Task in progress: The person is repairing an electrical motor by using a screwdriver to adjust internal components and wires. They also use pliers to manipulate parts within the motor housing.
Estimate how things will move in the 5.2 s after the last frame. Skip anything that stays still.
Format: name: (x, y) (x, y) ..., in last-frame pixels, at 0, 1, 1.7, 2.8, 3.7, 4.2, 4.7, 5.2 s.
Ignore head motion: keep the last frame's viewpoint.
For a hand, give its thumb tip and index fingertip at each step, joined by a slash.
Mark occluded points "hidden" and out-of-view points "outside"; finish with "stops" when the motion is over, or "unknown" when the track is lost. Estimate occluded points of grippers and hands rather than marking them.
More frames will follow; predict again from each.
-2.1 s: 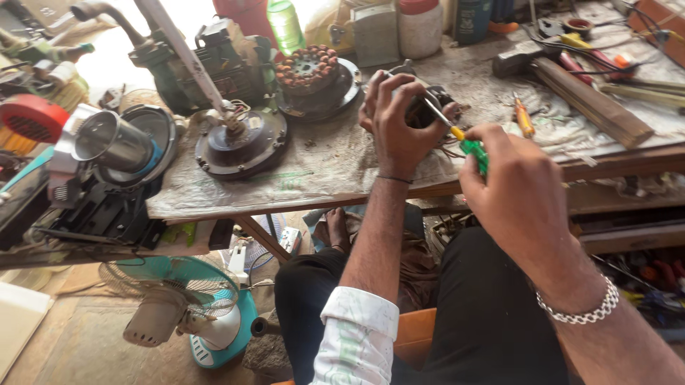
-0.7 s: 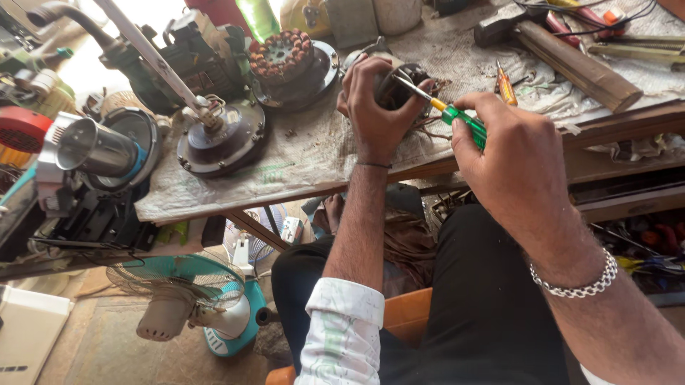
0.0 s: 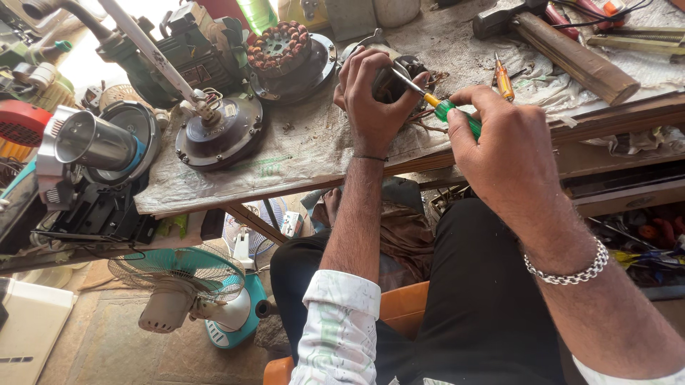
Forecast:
green-handled screwdriver: (435, 103) (437, 98) (440, 94) (440, 96) (434, 98) (436, 98) (466, 78) (487, 72)
left hand: (428, 76)/(392, 63) (429, 75)/(396, 62) (431, 74)/(397, 59) (434, 74)/(396, 60) (432, 77)/(393, 61) (411, 86)/(394, 57) (394, 81)/(394, 60) (390, 74)/(388, 63)
right hand: (452, 109)/(453, 102) (444, 117)/(452, 95) (447, 115)/(453, 87) (449, 121)/(453, 85) (446, 121)/(453, 91) (449, 115)/(452, 84) (480, 103)/(482, 67) (501, 98)/(508, 60)

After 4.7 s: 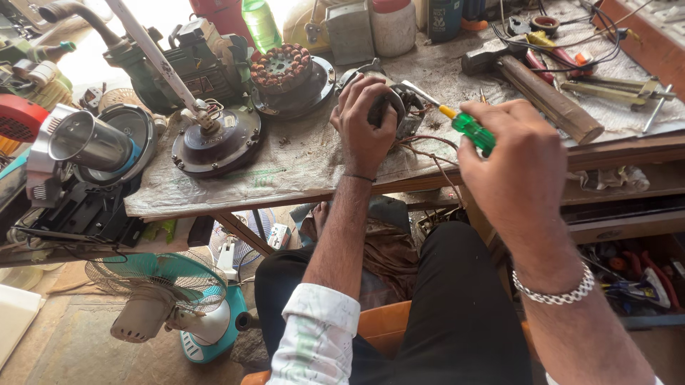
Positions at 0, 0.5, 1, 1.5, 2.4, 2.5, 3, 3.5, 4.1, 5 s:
green-handled screwdriver: (451, 113) (468, 109) (464, 113) (473, 113) (489, 107) (491, 106) (484, 108) (510, 99) (534, 90) (526, 92)
small metal motor with loose wires: (385, 104) (389, 106) (380, 108) (392, 102) (388, 104) (388, 105) (378, 105) (381, 105) (386, 104) (402, 104)
left hand: (388, 110)/(388, 92) (385, 104)/(383, 94) (384, 102)/(370, 98) (390, 96)/(380, 102) (389, 89)/(382, 100) (386, 93)/(380, 104) (388, 93)/(381, 111) (393, 94)/(380, 112) (388, 88)/(385, 111) (457, 87)/(455, 96)
right hand: (463, 136)/(464, 105) (480, 133)/(486, 102) (478, 136)/(482, 107) (485, 134)/(491, 104) (495, 124)/(506, 97) (498, 125)/(508, 98) (493, 125)/(504, 101) (523, 116)/(532, 95) (550, 112)/(563, 90) (537, 111)/(548, 87)

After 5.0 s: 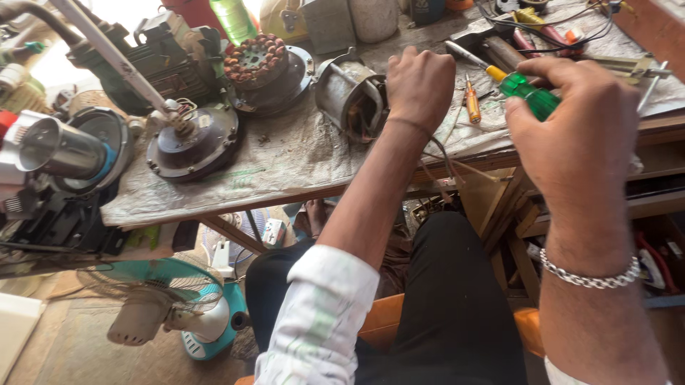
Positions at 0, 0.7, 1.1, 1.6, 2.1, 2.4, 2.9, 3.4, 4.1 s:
green-handled screwdriver: (502, 78) (504, 73) (463, 103) (451, 110) (431, 127) (421, 135) (419, 127) (425, 114) (403, 122)
small metal motor with loose wires: (354, 98) (354, 98) (371, 113) (373, 113) (368, 110) (366, 109) (341, 114) (367, 100) (359, 103)
left hand: (438, 73)/(436, 83) (421, 64)/(385, 47) (392, 123)/(350, 48) (405, 120)/(333, 60) (383, 91)/(343, 61) (376, 92)/(338, 62) (336, 89)/(311, 77) (360, 72)/(333, 64) (379, 108)/(332, 58)
right hand: (515, 97)/(525, 72) (507, 92)/(520, 60) (472, 113)/(476, 89) (461, 124)/(464, 98) (445, 142)/(446, 119) (431, 147)/(431, 122) (428, 140)/(429, 117) (436, 136)/(433, 104) (415, 140)/(417, 116)

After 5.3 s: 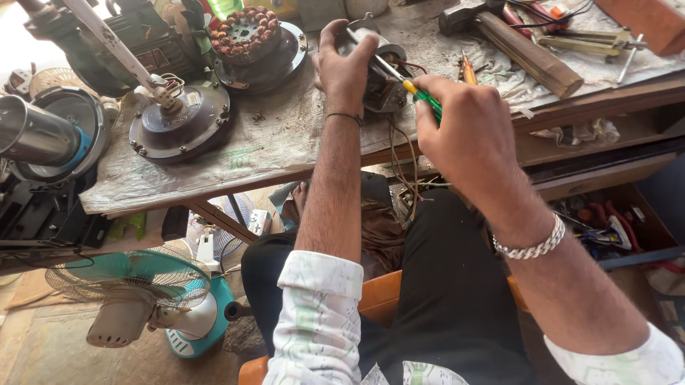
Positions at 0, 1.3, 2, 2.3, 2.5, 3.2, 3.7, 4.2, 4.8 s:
green-handled screwdriver: (411, 88) (405, 83) (408, 77) (404, 81) (410, 73) (407, 81) (406, 84) stops
right hand: (420, 100)/(418, 81) (414, 91)/(404, 82) (418, 80)/(407, 70) (406, 80)/(402, 63) (421, 79)/(417, 65) (407, 96)/(419, 76) (412, 101)/(421, 87) (414, 110)/(417, 90) (411, 103)/(420, 87)

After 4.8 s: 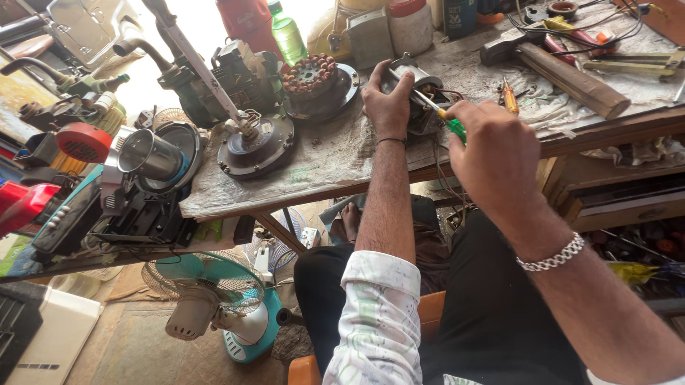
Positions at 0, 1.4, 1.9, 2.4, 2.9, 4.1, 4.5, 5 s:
green-handled screwdriver: (443, 114) (446, 116) (446, 115) (447, 115) (445, 117) (450, 105) (448, 102) (451, 97)
small metal motor with loose wires: (415, 97) (414, 100) (414, 96) (414, 94) (413, 96) (414, 91) (413, 88) (413, 77)
right hand: (449, 127)/(458, 114) (450, 129)/(456, 112) (452, 129)/(457, 110) (453, 127)/(463, 113) (453, 129)/(461, 115) (459, 122)/(463, 100) stops

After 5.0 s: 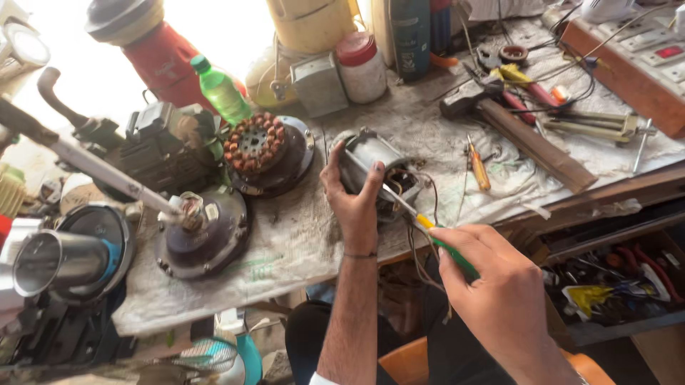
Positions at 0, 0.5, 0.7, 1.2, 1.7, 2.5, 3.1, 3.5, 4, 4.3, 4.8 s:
green-handled screwdriver: (428, 226) (436, 224) (437, 226) (493, 221) (499, 185) (391, 176) (393, 165) (391, 162) (396, 163) (448, 144) (467, 139)
small metal motor with loose wires: (380, 173) (384, 178) (383, 183) (381, 187) (382, 183) (374, 181) (371, 182) (368, 182) (371, 180) stops
left hand: (380, 167)/(343, 144) (387, 181)/(385, 164) (383, 198)/(394, 184) (376, 193)/(387, 187) (370, 191)/(389, 186) (377, 190)/(382, 160) (376, 191)/(383, 165) (376, 191)/(381, 165) (377, 192)/(382, 167) (377, 190)/(383, 165) (369, 190)/(381, 167)
right hand: (442, 254)/(441, 227) (452, 250)/(454, 221) (449, 255)/(449, 221) (491, 237)/(502, 211) (490, 203)/(507, 190) (384, 190)/(391, 181) (382, 185)/(390, 185) (382, 189)/(390, 188) (387, 193)/(392, 190) (438, 165)/(448, 164) (459, 158)/(480, 155)

